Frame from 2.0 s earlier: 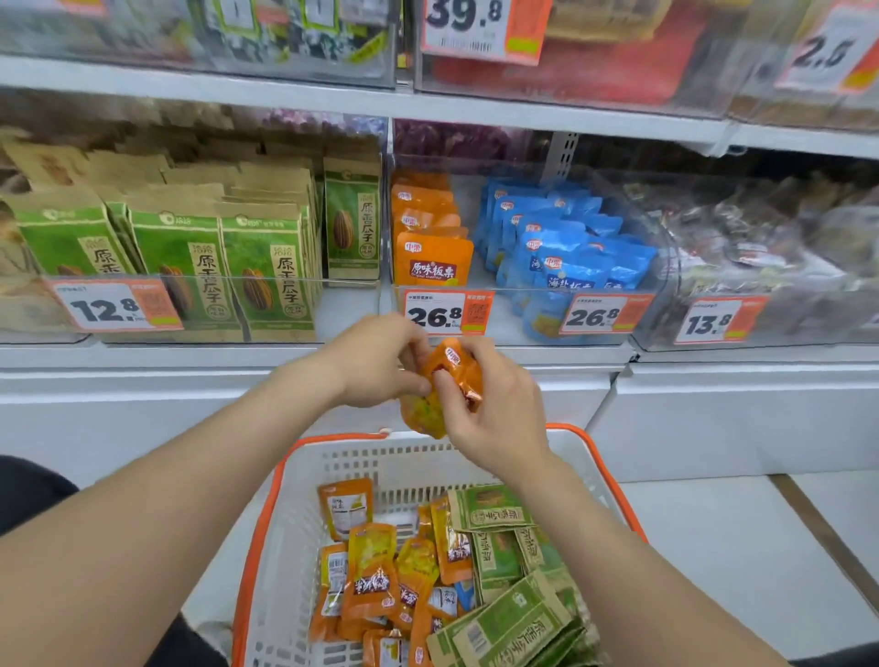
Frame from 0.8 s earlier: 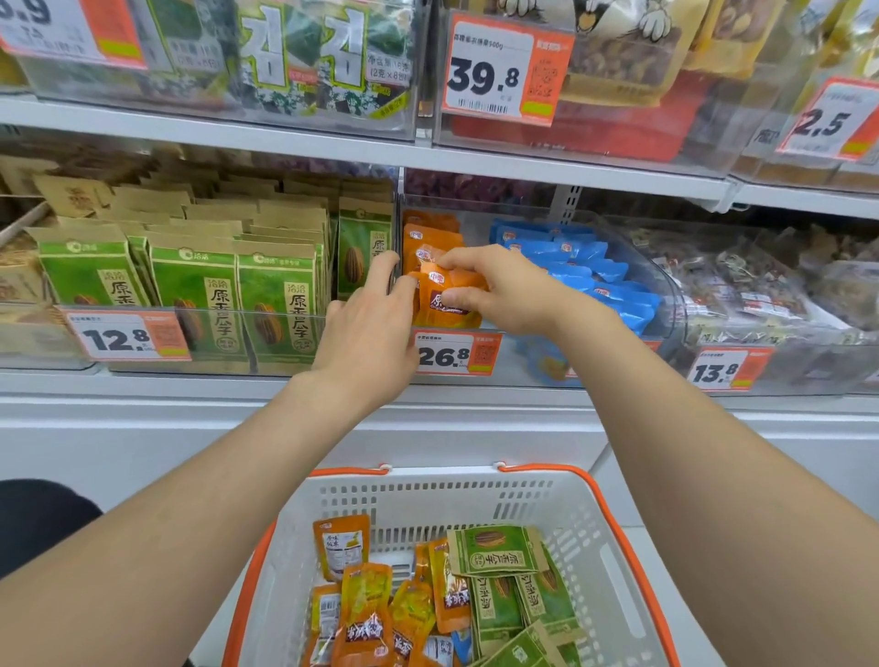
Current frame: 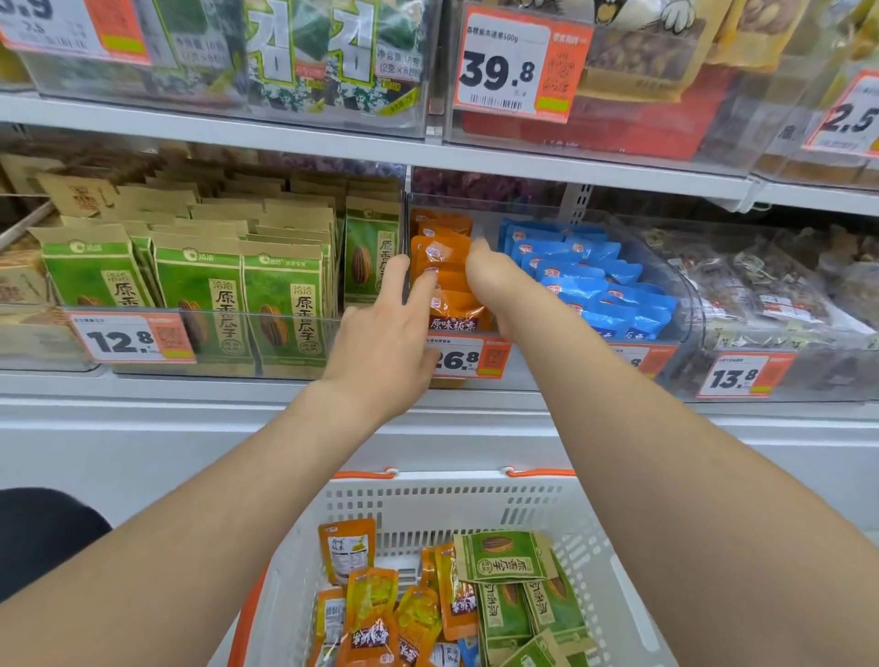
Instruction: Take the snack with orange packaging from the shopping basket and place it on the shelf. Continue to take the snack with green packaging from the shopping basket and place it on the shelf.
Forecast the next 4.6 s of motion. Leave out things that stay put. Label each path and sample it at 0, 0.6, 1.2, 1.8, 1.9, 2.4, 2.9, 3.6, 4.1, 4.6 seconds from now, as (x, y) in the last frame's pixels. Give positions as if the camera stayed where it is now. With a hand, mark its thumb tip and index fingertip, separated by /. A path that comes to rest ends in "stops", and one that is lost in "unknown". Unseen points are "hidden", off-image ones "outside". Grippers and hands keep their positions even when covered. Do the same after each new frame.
green sunflower seed packet: (503, 556) (503, 556) (503, 556) (503, 556) (503, 556) (503, 556) (503, 556) (503, 556) (503, 556) (475, 584)
left hand: (430, 346)/(430, 276) (443, 354)/(429, 281) (439, 353)/(428, 283) (438, 354)/(425, 275) (438, 354)/(425, 275) (436, 353)/(427, 276) (430, 365)/(420, 267) (415, 564)/(421, 543) (422, 565)/(428, 553) (414, 553)/(424, 545)
right hand: (482, 241)/(476, 272) (471, 228)/(472, 271) (457, 234)/(438, 253) (457, 225)/(439, 244) (452, 225)/(437, 244) (449, 225)/(435, 246) (474, 236)/(459, 263) (500, 518)/(482, 524) (524, 606)/(496, 534) (493, 621)/(483, 553)

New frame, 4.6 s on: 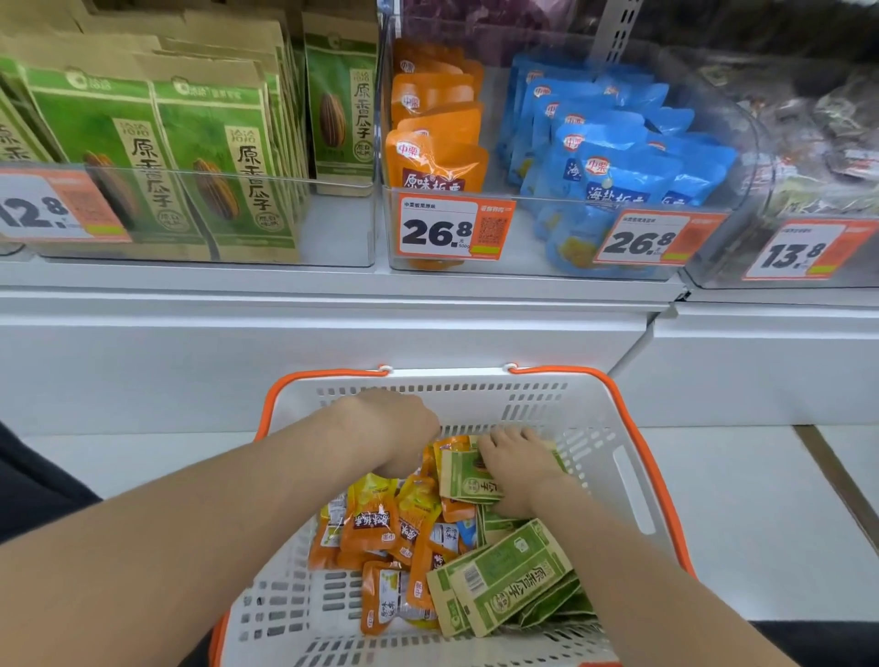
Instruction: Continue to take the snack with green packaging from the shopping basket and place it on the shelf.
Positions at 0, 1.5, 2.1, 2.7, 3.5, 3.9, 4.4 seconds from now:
green sunflower seed packet: (474, 474) (293, 50) (315, 97) (326, 94) stops
green sunflower seed packet: (510, 573) (510, 573) (510, 573) (510, 573) (506, 597) (444, 490) (387, 330)
left hand: (409, 447)/(420, 439) (287, 184)/(183, 21) (294, 198)/(188, 15) (401, 391)/(414, 376) (441, 500)/(443, 488) (405, 530)/(423, 459) (387, 255)/(362, 315)
right hand: (491, 505)/(483, 446) (308, 42)/outside (347, 57)/outside (466, 373)/(452, 364) (518, 571)/(511, 540) (436, 451)/(440, 459) (437, 327)/(416, 289)

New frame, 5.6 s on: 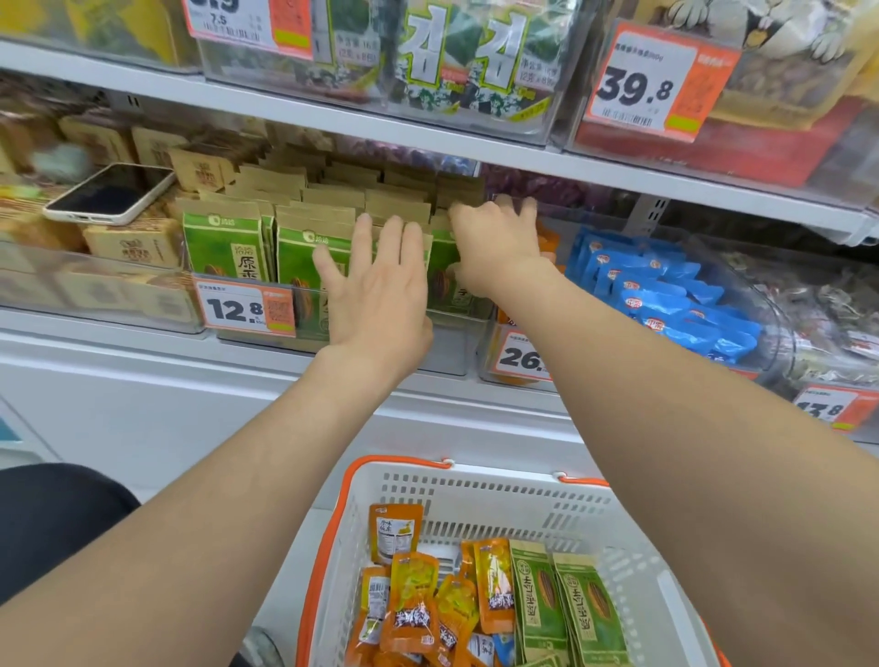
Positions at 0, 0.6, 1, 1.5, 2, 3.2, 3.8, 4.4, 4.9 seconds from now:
green sunflower seed packet: (448, 271) (445, 290) (441, 311) (441, 311) (441, 311) hidden hidden hidden hidden
green sunflower seed packet: outside outside outside outside (537, 597) (509, 384) (461, 275) (445, 270) (443, 263)
left hand: (412, 316)/(408, 229) (423, 330)/(430, 303) (478, 516)/(474, 509) (479, 594)/(471, 587) (459, 587)/(483, 548) (484, 265)/(478, 319) (399, 316)/(406, 271) (401, 315)/(413, 282) (402, 321)/(416, 287)
right hand: (468, 261)/(466, 224) (487, 291)/(483, 281) (532, 499)/(520, 505) outside/(501, 654) (513, 551)/(489, 554) (480, 373)/(517, 266) (470, 277)/(448, 223) (474, 287)/(468, 267) (471, 278)/(474, 237)

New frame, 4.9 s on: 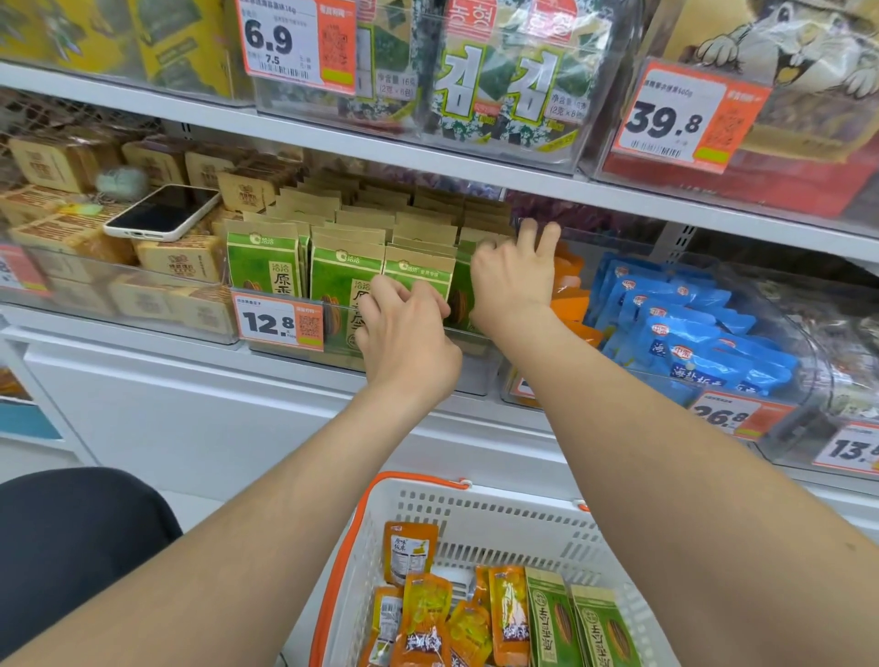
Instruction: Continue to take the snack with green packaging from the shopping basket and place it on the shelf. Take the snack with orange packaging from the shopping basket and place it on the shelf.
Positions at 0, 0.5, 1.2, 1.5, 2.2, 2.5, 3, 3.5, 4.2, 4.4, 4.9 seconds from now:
orange snack pouch with white label: (409, 551) (409, 551) (409, 551) (409, 551) (415, 555) (406, 562) (481, 504) (586, 396) (623, 282) (602, 294) (590, 306)
left hand: (427, 340)/(442, 308) (443, 352)/(442, 334) (441, 549)/(456, 550) (411, 515)/(424, 520) (399, 517)/(414, 518) (391, 516)/(406, 519) (485, 538)/(486, 518) (560, 398)/(558, 410) (619, 342)/(574, 282) (615, 342)/(570, 282) (612, 341)/(571, 279)
right hand: (495, 299)/(500, 260) (514, 300)/(517, 279) (528, 611)/(511, 595) (457, 594)/(448, 528) (427, 577)/(415, 539) (412, 574)/(402, 568) (508, 475)/(495, 478) (603, 382)/(612, 349) (649, 287)/(651, 266) (626, 298)/(620, 272) (599, 284)/(581, 253)

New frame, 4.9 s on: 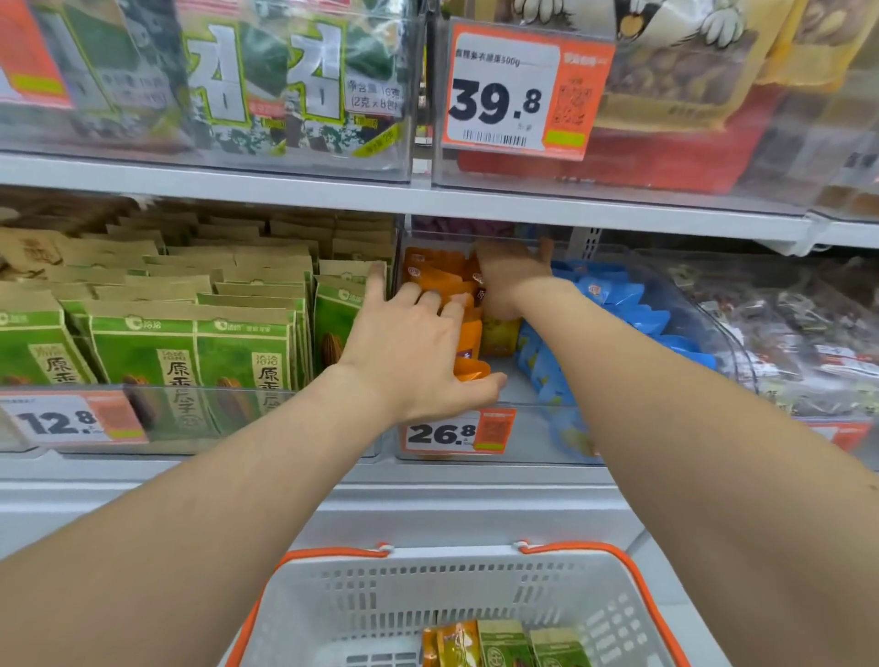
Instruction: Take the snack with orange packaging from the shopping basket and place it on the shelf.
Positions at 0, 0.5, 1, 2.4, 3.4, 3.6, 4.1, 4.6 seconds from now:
orange snack pouch with white label: (497, 319) (488, 313) (495, 313) (489, 294) stops
orange snack pouch: outside outside outside outside outside outside outside (446, 564)
left hand: (503, 374)/(457, 299) (503, 371)/(456, 306) (502, 369)/(460, 300) (510, 379)/(455, 309) outside outside outside (473, 612)/(470, 604)
right hand: (499, 295)/(478, 261) (483, 290)/(470, 272) (511, 291)/(480, 271) (540, 310)/(528, 285) outside outside outside (471, 573)/(458, 536)

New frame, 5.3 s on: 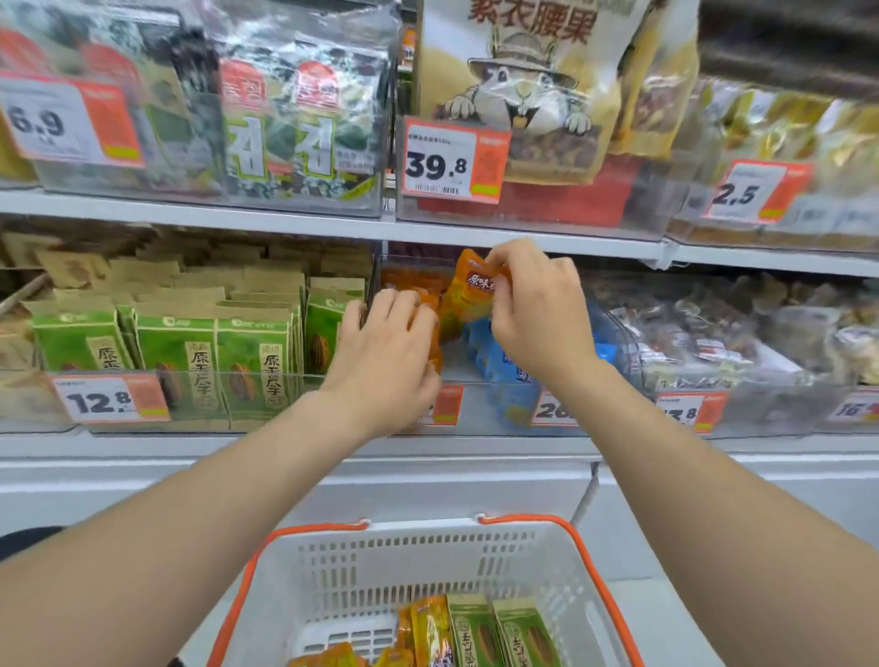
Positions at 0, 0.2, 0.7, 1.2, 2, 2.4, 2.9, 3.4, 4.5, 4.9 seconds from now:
orange snack pouch: (470, 290) (462, 304) (457, 315) (442, 303) (453, 316) (453, 316) (453, 316) (453, 316) (453, 316) hidden
orange snack pouch: (334, 657) (334, 657) (334, 657) (334, 657) (334, 657) (334, 657) (334, 657) outside (456, 454) (475, 307)
left hand: (430, 366)/(422, 328) (437, 350)/(421, 311) (444, 342)/(414, 320) (445, 343)/(420, 314) (444, 419)/(427, 412) (393, 578)/(379, 578) outside/(392, 663) outside/(380, 665) (428, 398)/(434, 421) (455, 318)/(439, 303)
right hand: (509, 282)/(495, 267) (494, 291)/(482, 278) (477, 303)/(476, 275) (478, 297)/(467, 274) (458, 370)/(469, 364) (480, 572)/(474, 564) (443, 619)/(428, 615) (440, 606)/(426, 602) (441, 420)/(433, 395) (494, 305)/(483, 282)

